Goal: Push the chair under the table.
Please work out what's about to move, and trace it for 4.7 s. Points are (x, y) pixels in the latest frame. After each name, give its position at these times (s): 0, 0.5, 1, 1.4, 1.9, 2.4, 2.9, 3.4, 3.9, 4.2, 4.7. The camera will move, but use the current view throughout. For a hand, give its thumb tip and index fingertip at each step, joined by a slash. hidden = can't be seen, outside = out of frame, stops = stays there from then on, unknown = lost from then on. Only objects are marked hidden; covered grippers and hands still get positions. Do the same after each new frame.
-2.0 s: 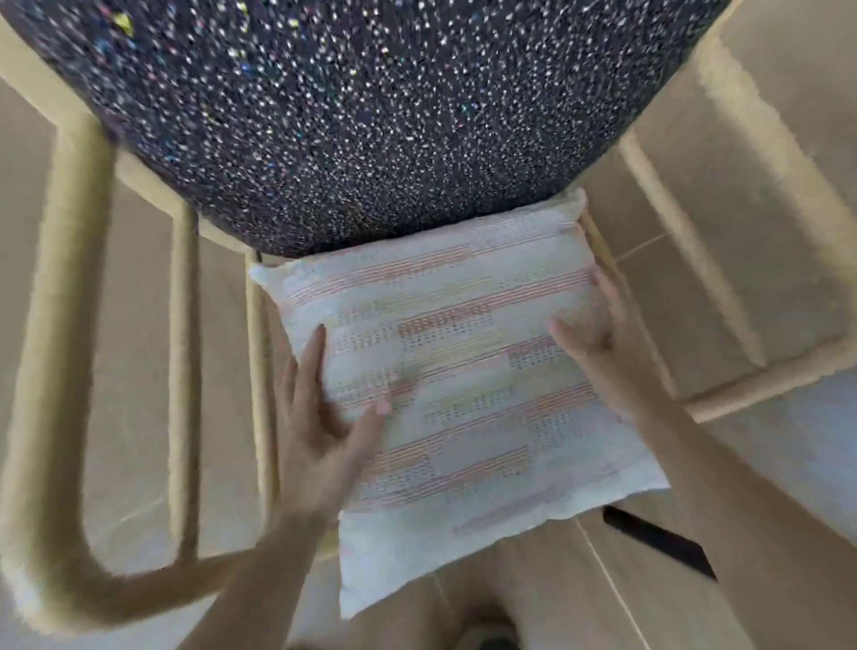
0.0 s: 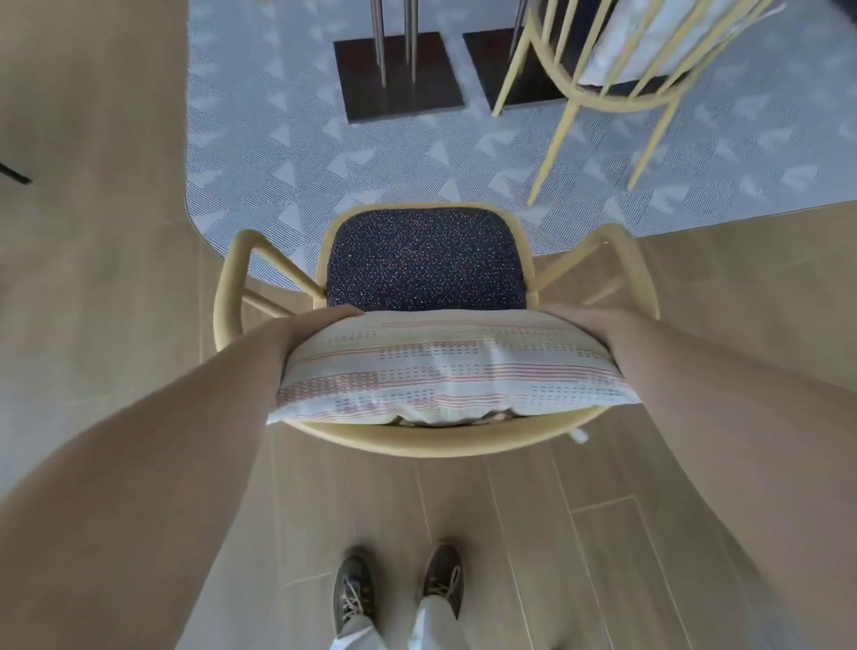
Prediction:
wooden armchair with red-striped cushion: (435, 328) (430, 336) (431, 316) (452, 232) (419, 99) (435, 16) outside outside (428, 3) stops
left hand: (363, 317)/(363, 354) (449, 491)/(433, 416) (423, 427)/(411, 419) (435, 322)/(423, 328) (399, 155)/(405, 165) (429, 51)/(429, 60) outside/(424, 11) (406, 1)/(406, 8) (424, 15)/(423, 22) (430, 10)/(429, 20) outside
right hand: (524, 315)/(533, 347) (456, 455)/(477, 390) (471, 428)/(491, 421) (484, 330)/(503, 330) (450, 157)/(465, 157) (472, 47)/(477, 52) outside outside/(453, 2) (466, 5)/(467, 14) (469, 2)/(472, 9) outside

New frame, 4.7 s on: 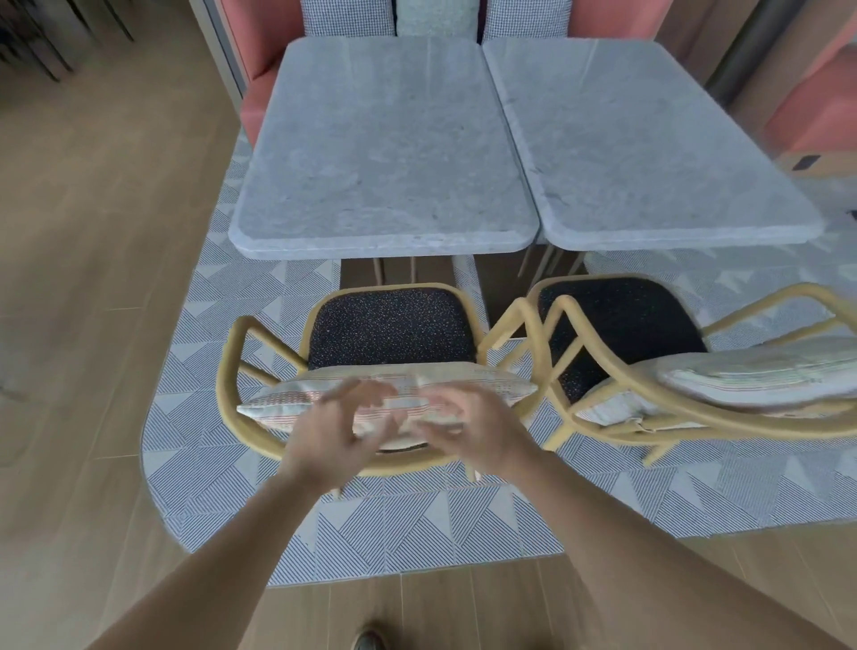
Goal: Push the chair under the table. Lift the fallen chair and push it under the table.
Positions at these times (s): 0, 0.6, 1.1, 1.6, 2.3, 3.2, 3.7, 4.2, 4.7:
wooden armchair with green-striped cushion: (663, 362) (663, 362) (672, 357) (670, 351) (674, 349) (680, 354) (692, 353) stops
left hand: (402, 406)/(399, 393) outside (805, 453)/(764, 415) (768, 429)/(747, 422) (744, 426)/(727, 423) (749, 435)/(728, 426) outside unknown
right hand: (408, 424)/(413, 396) outside (850, 457)/(815, 417) (806, 432)/(793, 420) (784, 427)/(772, 417) (792, 434)/(782, 424) outside unknown

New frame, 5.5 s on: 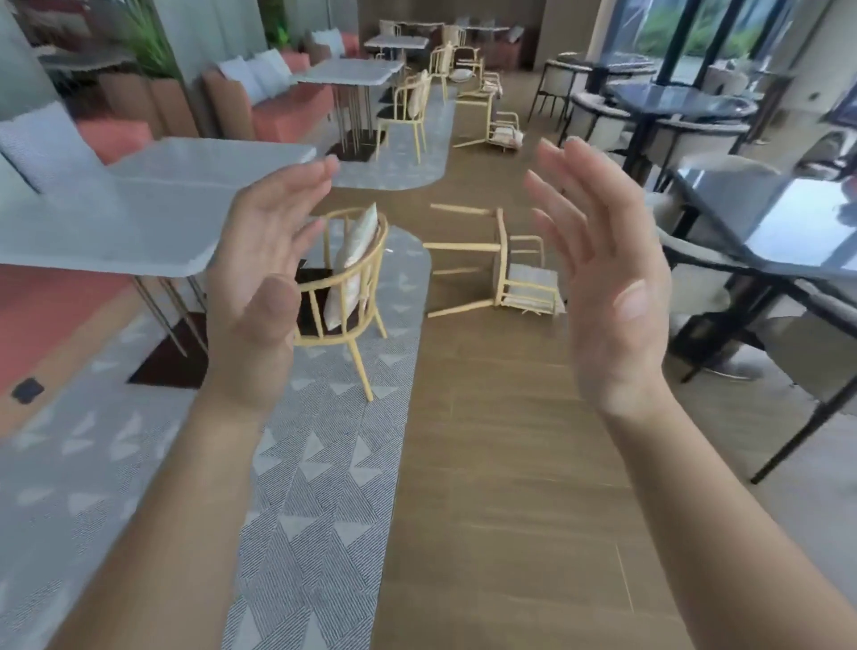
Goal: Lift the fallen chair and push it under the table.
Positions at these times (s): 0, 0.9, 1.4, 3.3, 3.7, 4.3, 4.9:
wooden armchair with red-striped cushion: (509, 268) (509, 268) (509, 268) (502, 283) (501, 284) (485, 229) (457, 202)
left hand: (288, 248)/(327, 165) (556, 101)/(549, 95) (593, 93)/(582, 97) (527, 281)/(519, 309) unknown
right hand: (614, 251)/(568, 152) (616, 102)/(607, 97) (634, 89)/(622, 92) (519, 267)/(515, 273) (522, 270)/(521, 280) (505, 211)/(513, 224) (470, 179)/(468, 198)

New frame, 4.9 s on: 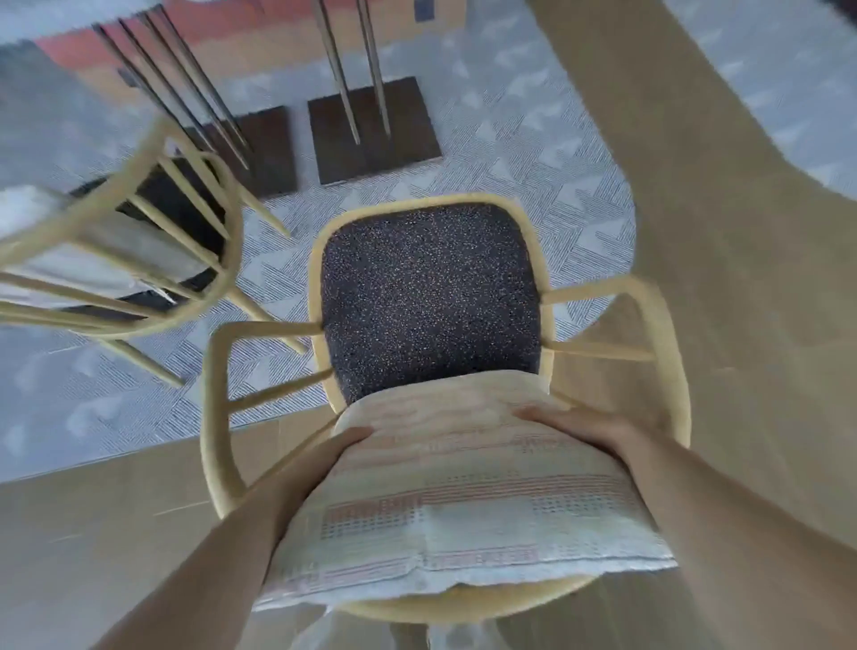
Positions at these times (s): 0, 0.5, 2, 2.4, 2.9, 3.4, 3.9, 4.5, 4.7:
wooden armchair with red-striped cushion: (442, 389) (434, 298) (422, 261) (398, 182) (379, 116) (368, 107) (378, 112) (382, 118) (385, 114)
left hand: (372, 428)/(383, 434) (366, 298)/(367, 327) (405, 346)/(395, 347) (381, 225)/(374, 228) (357, 125)/(349, 134) (342, 106)/(334, 114) (352, 109)/(345, 120) (358, 113)/(348, 121) (363, 107)/(353, 116)
right hand: (506, 406)/(518, 411) (507, 281)/(503, 296) (452, 334)/(465, 329) (423, 207)/(433, 210) (394, 108)/(400, 115) (369, 92)/(376, 97) (381, 90)/(393, 99) (384, 94)/(395, 102) (387, 92)/(399, 97)

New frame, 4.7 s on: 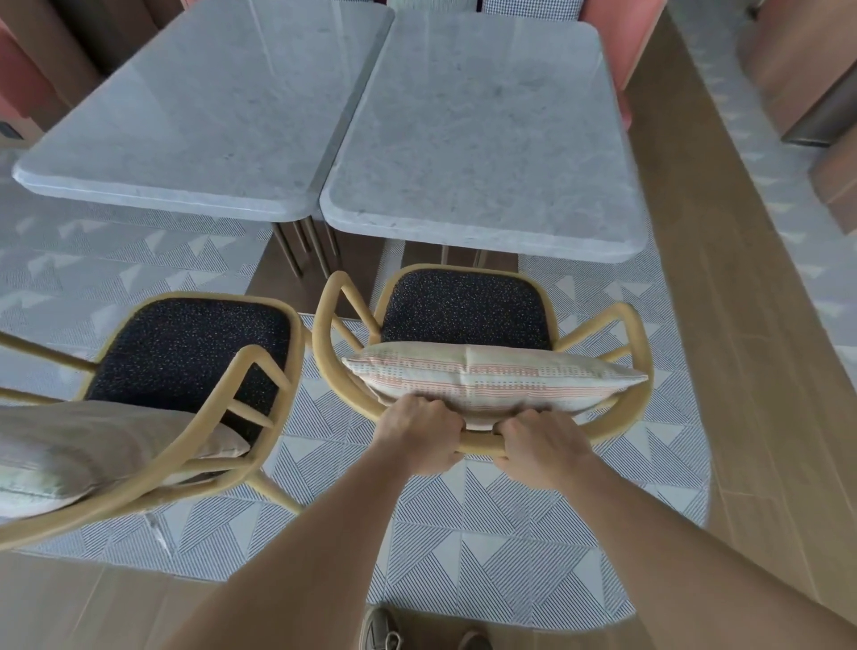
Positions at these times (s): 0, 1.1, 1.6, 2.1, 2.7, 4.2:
wooden armchair with red-striped cushion: (478, 355) (497, 365) stops
wooden armchair with green-striped cushion: (147, 413) (147, 413) (147, 413) (144, 407) (181, 357) (189, 329)

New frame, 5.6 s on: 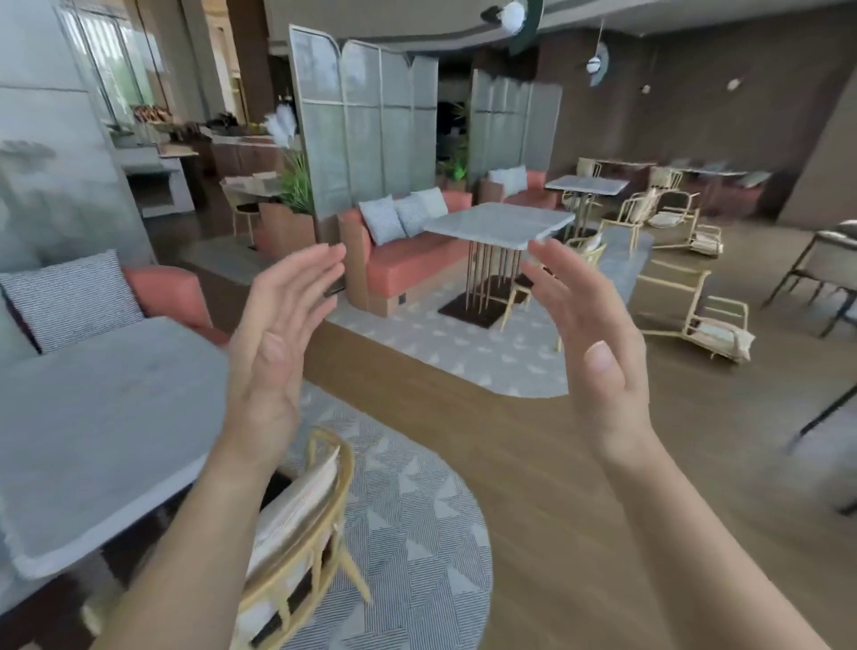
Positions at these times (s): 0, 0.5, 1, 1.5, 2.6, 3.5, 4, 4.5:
left hand: (281, 312)/(331, 241) (560, 207)/(568, 189) (705, 186)/(713, 176) (744, 173)/(735, 168) (827, 158)/(821, 156) (811, 156)/(799, 153) (807, 168)/(787, 169) (759, 230)/(745, 233)
right hand: (583, 314)/(546, 244) (688, 209)/(677, 192) (798, 195)/(791, 189) (809, 177)/(802, 174) outside (830, 153)/(809, 153) (814, 165)/(790, 167) (759, 224)/(742, 230)

